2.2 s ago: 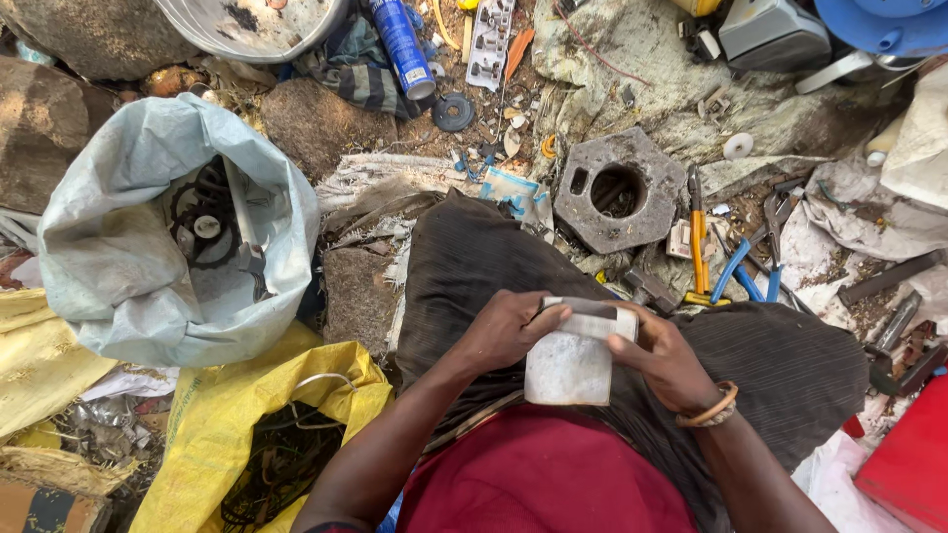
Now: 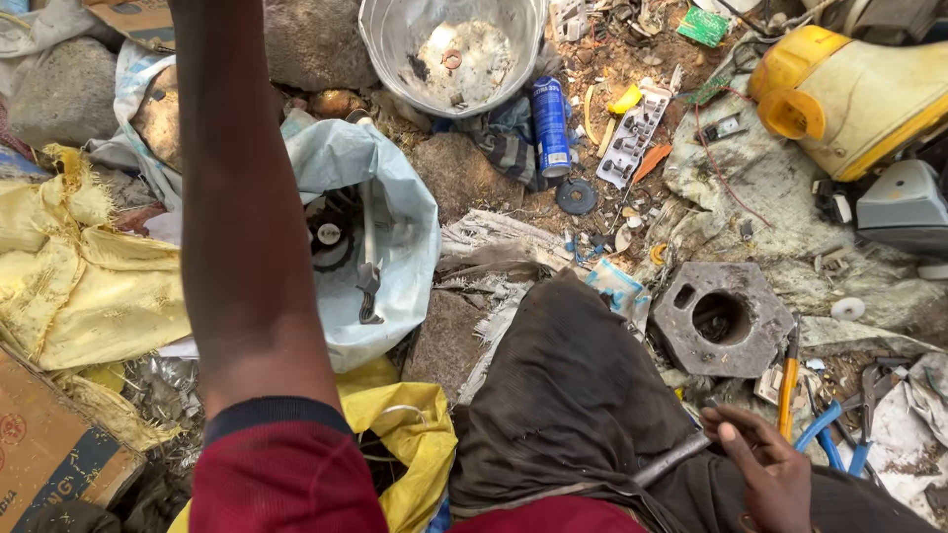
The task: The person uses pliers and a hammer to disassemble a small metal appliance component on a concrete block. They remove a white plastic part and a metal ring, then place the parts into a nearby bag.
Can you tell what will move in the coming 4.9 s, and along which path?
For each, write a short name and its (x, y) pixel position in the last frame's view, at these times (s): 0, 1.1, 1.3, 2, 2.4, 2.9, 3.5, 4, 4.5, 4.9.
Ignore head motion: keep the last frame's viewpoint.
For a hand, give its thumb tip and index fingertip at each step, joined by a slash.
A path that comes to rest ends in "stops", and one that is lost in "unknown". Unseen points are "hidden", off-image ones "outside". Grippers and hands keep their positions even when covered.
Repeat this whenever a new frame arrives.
steel mixer jar with white handle: outside outside outside outside outside outside outside (931, 383) (825, 353) (813, 365)
small shiny metal piece: hidden hidden hidden hidden hidden hidden hidden (913, 389) (727, 340) (639, 418)
left hand: outside (692, 448)/(683, 434) (689, 445)/(677, 432) (683, 437)/(663, 421) (662, 279)/(665, 271) (698, 268)/(675, 249) (710, 278)/(677, 256) (773, 310)/(764, 289) (723, 349)/(717, 349) (639, 445)/(668, 398)
right hand: (726, 428)/(721, 410) outside outside outside outside (844, 460)/(826, 444) outside (857, 420)/(897, 404) (798, 408)/(818, 405) (799, 413)/(801, 400)

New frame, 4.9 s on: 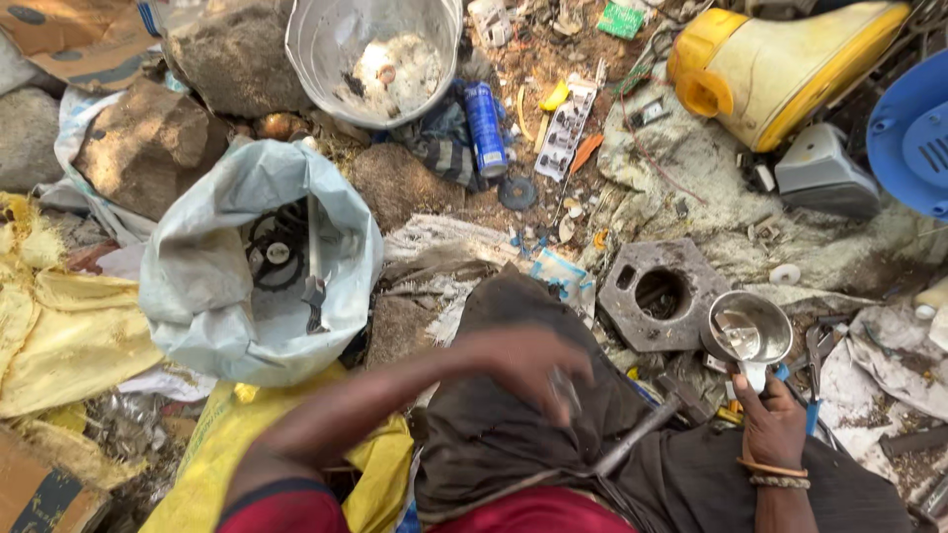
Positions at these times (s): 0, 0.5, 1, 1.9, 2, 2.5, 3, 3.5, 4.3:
steel mixer jar with white handle: (748, 329) (729, 327) (716, 327) (595, 283) (601, 282) (592, 266) (618, 286) (619, 298) (613, 316)
yellow-handled pliers: (730, 350) (730, 350) (730, 350) (730, 350) (731, 343) (870, 382) (655, 410) (650, 364) (619, 385)
metal mixer blade: hidden hidden (702, 310) (588, 277) (590, 276) (583, 256) (610, 281) hidden hidden
left hand: (564, 417)/(594, 371) (560, 112)/(525, 40) (646, 296)/(663, 277) (565, 241)/(592, 238) (566, 241)/(593, 243) (551, 226)/(586, 229) (585, 238)/(601, 247) (599, 251)/(608, 263) (617, 270)/(612, 283)
right hand: (740, 377)/(744, 364) (725, 379)/(734, 364) (704, 393)/(714, 360) (741, 359)/(752, 373) (710, 364)/(733, 371) (831, 376)/(842, 389) (647, 425)/(643, 384) (636, 375)/(635, 352) (601, 384)/(598, 381)

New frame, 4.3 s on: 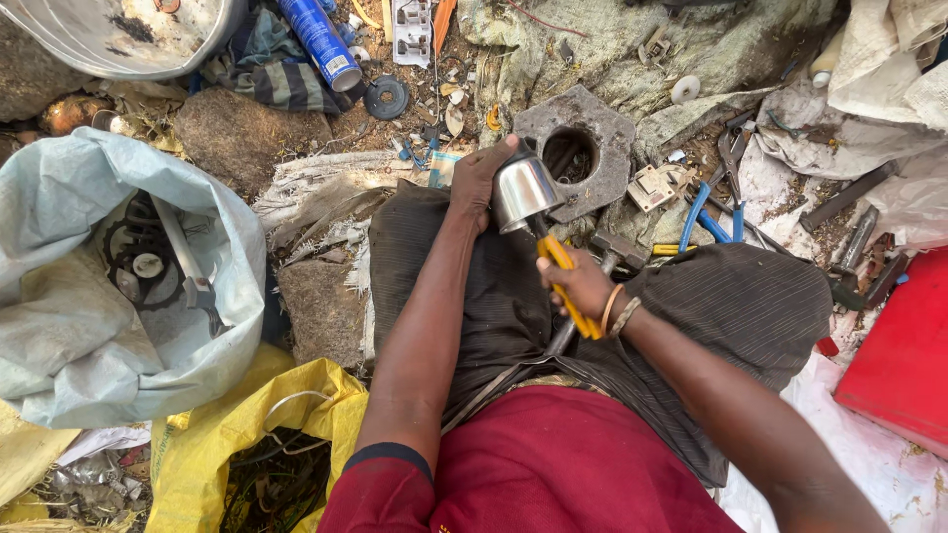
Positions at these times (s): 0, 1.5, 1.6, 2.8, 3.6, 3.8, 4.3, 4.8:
steel mixer jar with white handle: (524, 191) (471, 146) (483, 151) (535, 156) (526, 151) stops
yellow-handled pliers: (554, 256) (578, 226) (587, 195) (546, 202) stops
left hand: (513, 140)/(516, 157) (411, 129)/(440, 113) (425, 125)/(452, 113) (504, 112)/(520, 130) (489, 116)/(509, 126) stops
right hand: (535, 263)/(533, 261) (568, 237)/(572, 238) (576, 213)/(590, 185) (536, 128)/(533, 115) (522, 142)/(524, 135) (530, 141)/(527, 139) (520, 152)/(522, 142) (517, 145)/(516, 139)

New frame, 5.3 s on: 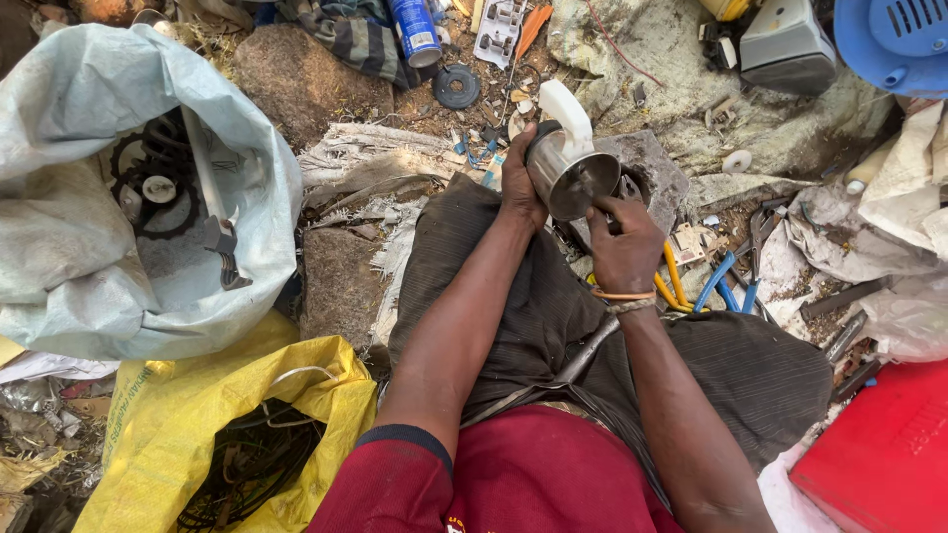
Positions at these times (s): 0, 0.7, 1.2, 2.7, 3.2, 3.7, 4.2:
steel mixer jar with white handle: (572, 173) (574, 170) (562, 115) (562, 160) (581, 165) (573, 178) (611, 167)
metal mixer blade: (600, 212) (587, 230) hidden hidden hidden hidden hidden
left hand: (528, 125)/(559, 129) (528, 125)/(542, 130) (541, 130)/(563, 123) (506, 126)/(529, 133) (525, 124)/(562, 130) (522, 131)/(557, 132) (628, 191)/(615, 138)
right hand: (590, 207)/(594, 196) (569, 229)/(578, 222) (510, 172)/(512, 144) outside (621, 177)/(628, 160) (611, 213)/(623, 201) (675, 261)/(707, 253)

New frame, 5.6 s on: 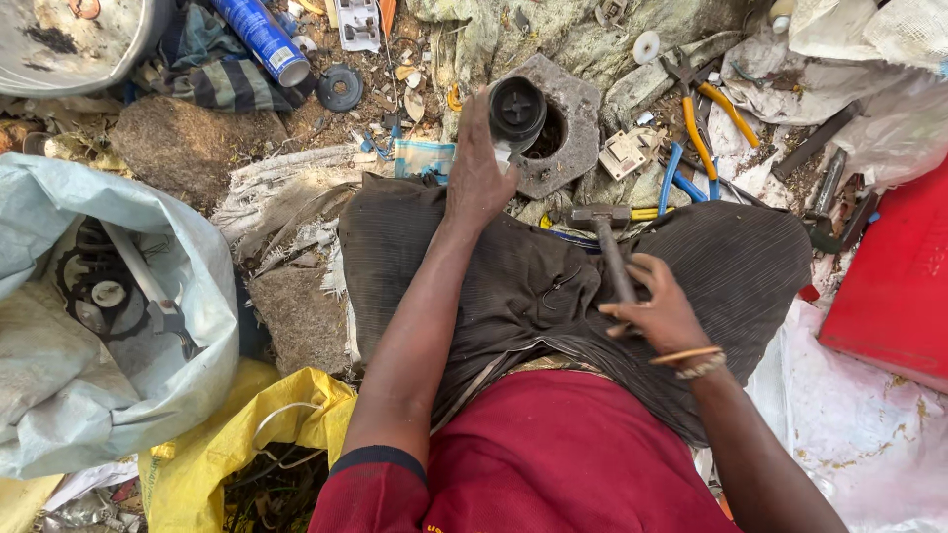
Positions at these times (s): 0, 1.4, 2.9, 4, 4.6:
steel mixer jar with white handle: (515, 114) (613, 102) (608, 118) stops
metal-handled hammer: (615, 264) (654, 148) (928, 94) (647, 169) (663, 227)
left hand: (510, 157)/(476, 88) (569, 136)/(560, 119) (557, 147)/(551, 131) (561, 149)/(557, 132) (561, 150)/(551, 141)
right hand: (613, 307)/(638, 258) (630, 165)/(638, 166) (808, 143)/(812, 151) (611, 189)/(619, 196) (613, 199)/(628, 205)

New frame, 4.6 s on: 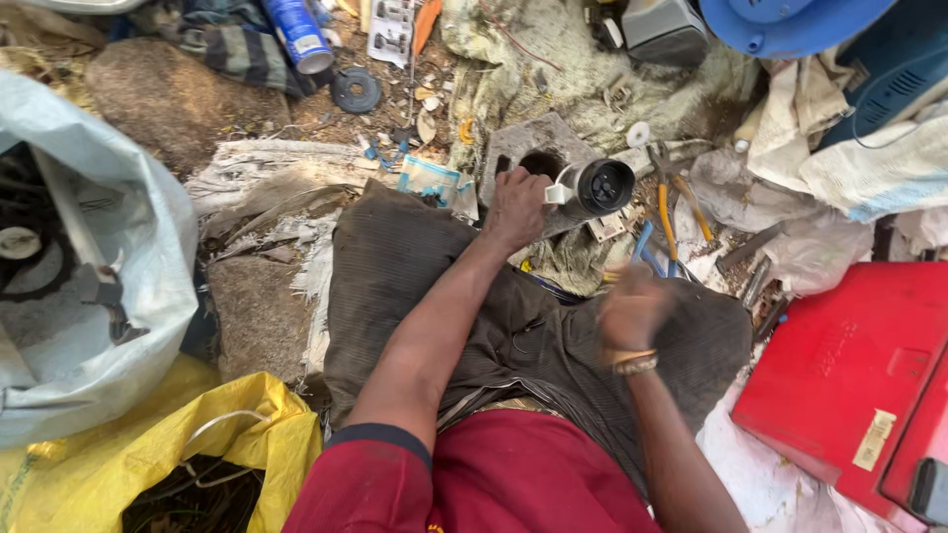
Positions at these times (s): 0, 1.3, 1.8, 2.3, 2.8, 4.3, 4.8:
metal-handled hammer: (652, 296) (875, 316) (886, 310) (895, 304) (677, 246) (644, 252) (830, 317)
right hand: (605, 261)/(617, 269) (818, 255)/(817, 257) (886, 267)/(881, 274) (797, 295)/(804, 304) (617, 278)/(627, 289) (611, 280)/(622, 282) (710, 262)/(721, 268)

